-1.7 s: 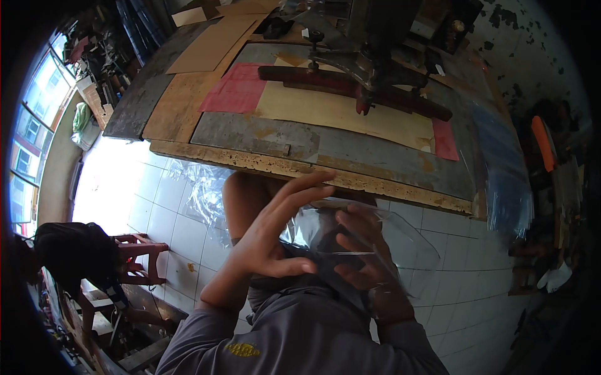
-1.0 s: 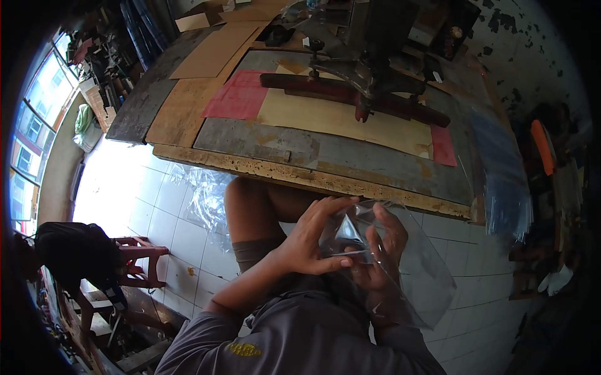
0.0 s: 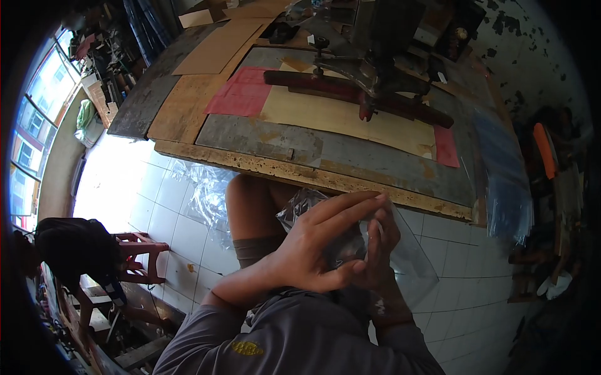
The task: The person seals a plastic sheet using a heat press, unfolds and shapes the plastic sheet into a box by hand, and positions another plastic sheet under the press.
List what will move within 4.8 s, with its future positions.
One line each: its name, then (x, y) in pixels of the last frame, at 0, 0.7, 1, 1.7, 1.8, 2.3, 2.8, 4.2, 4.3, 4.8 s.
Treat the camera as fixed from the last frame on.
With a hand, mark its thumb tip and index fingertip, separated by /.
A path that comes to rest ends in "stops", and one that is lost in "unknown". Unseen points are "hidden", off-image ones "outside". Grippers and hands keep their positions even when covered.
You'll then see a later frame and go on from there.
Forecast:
clear plastic box cover: (376, 251) (369, 249) (366, 247) (362, 247) (361, 247) (356, 252) (348, 244) (373, 237) (373, 238) (394, 254)
left hand: (362, 271)/(376, 197) (367, 273)/(378, 185) (374, 273)/(389, 185) (378, 269)/(396, 180) (377, 270)/(395, 179) (376, 284)/(394, 188) (363, 290)/(373, 181) (284, 224)/(297, 165) (293, 229)/(297, 162) (359, 239)/(346, 166)
right hand: (343, 261)/(366, 224) (329, 251)/(346, 224) (329, 254)/(376, 200) (334, 256)/(349, 231) (337, 265)/(347, 244) (352, 239)/(389, 186) (358, 282)/(422, 198) (445, 291)/(474, 223) (438, 283)/(462, 210) (338, 262)/(363, 207)

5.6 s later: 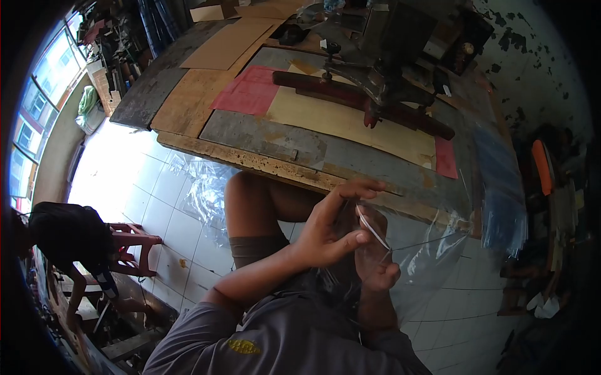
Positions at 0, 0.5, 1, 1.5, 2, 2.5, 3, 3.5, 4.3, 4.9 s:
clear plastic box cover: (390, 253) (390, 255) (375, 233) (372, 158) (403, 113) (412, 107) (406, 106) (393, 106) (398, 115) (401, 115)
left hand: (368, 241)/(370, 190) (353, 209)/(363, 198) (316, 163)/(334, 168) outside outside outside (330, 138)/(324, 132) (312, 150)/(312, 130) (313, 163)/(312, 143) (314, 159)/(313, 133)
right hand: (403, 276)/(362, 216) (402, 270)/(388, 243) (342, 262)/(335, 244) (414, 281)/(472, 208) (497, 191)/(501, 124) (485, 155)/(490, 107) (438, 184)/(456, 143) (435, 184)/(448, 143) (444, 202)/(449, 145) (442, 197)/(448, 144)

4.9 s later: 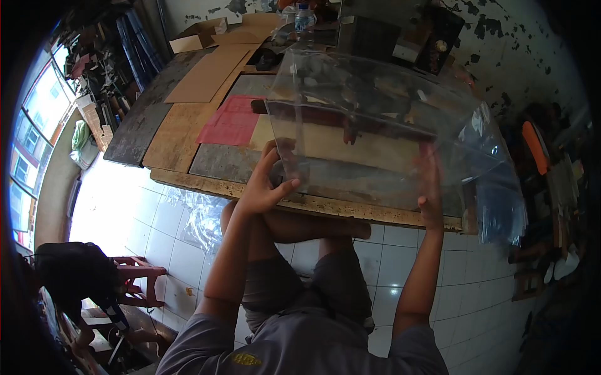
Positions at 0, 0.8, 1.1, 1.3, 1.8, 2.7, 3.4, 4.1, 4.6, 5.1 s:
clear plastic box cover: (376, 129) (375, 128) (377, 127) (377, 131) (375, 133) (372, 134) (383, 138) (378, 133) (388, 139) (385, 137)
left hand: (297, 184)/(293, 158) (298, 185)/(288, 179) (299, 186)/(291, 166) (301, 184)/(290, 163) (303, 188)/(293, 148) (304, 196)/(280, 131) (318, 137)/(319, 54) (324, 148)/(285, 54) (312, 181)/(291, 126) (310, 182)/(292, 132)
right hand: (426, 204)/(429, 149) (422, 200)/(431, 148) (421, 200)/(431, 147) (421, 200)/(431, 148) (420, 201)/(433, 147) (424, 199)/(430, 149) (425, 199)/(431, 149) (424, 200)/(430, 150) (463, 194)/(520, 140) (465, 167)/(484, 108)

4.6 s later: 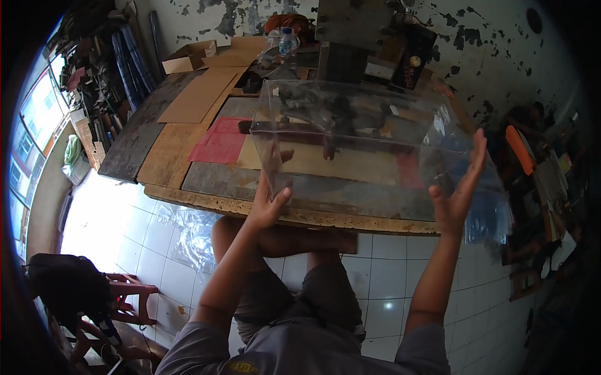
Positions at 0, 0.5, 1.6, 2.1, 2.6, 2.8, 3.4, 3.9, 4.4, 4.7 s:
right hand: (429, 192)/(484, 137) (428, 168)/(444, 113) (448, 154)/(462, 124) (459, 154)/(468, 139) (465, 152)/(466, 140) (465, 152)/(467, 141) (467, 156)/(482, 131) (389, 208)/(404, 165) (383, 205)/(397, 164) (385, 203)/(396, 164)

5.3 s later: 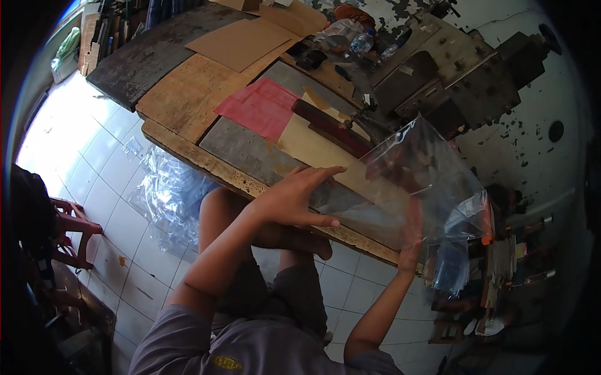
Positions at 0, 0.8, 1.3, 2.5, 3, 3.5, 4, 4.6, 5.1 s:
clear plastic box cover: (408, 187) (411, 190) (409, 189) (405, 186) (434, 202) (420, 204) (421, 211) (423, 211) (410, 212)
left hand: (334, 226)/(342, 166) (334, 225)/(342, 166) (334, 220)/(342, 166) (330, 202)/(322, 190) (370, 191)/(368, 177) (333, 176)/(337, 144) (361, 194)/(349, 201) (358, 198)/(350, 192) (342, 184)/(333, 172)
right hand: (423, 242)/(419, 204) (424, 240)/(416, 206) (424, 242)/(419, 209) (426, 259)/(426, 218) (459, 264)/(452, 213) (456, 260)/(450, 207) (454, 258)/(457, 213) (455, 259)/(453, 213) (454, 256)/(446, 212)

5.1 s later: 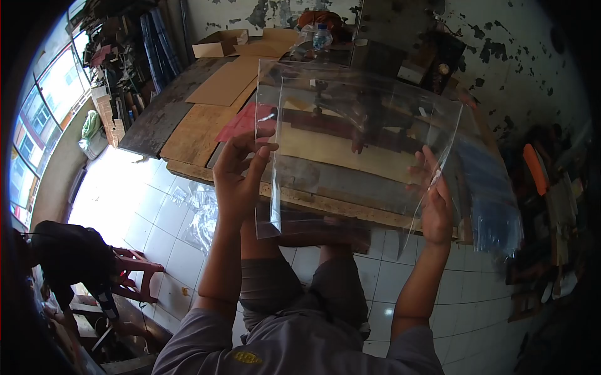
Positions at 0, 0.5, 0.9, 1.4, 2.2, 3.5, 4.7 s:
clear plastic box cover: (349, 155) (348, 156) (347, 161) (355, 164) (241, 262) hidden hidden
left hand: (266, 149)/(260, 144) (261, 147)/(259, 144) (264, 149)/(270, 144) (276, 160)/(284, 154) (171, 251)/(157, 238) (199, 166)/(192, 158) (239, 248)/(228, 242)
right hand: (436, 190)/(426, 149) (428, 188)/(422, 150) (427, 184)/(423, 152) (436, 185)/(424, 158) (320, 309)/(326, 252) (320, 219)/(331, 194) (320, 227)/(331, 197)

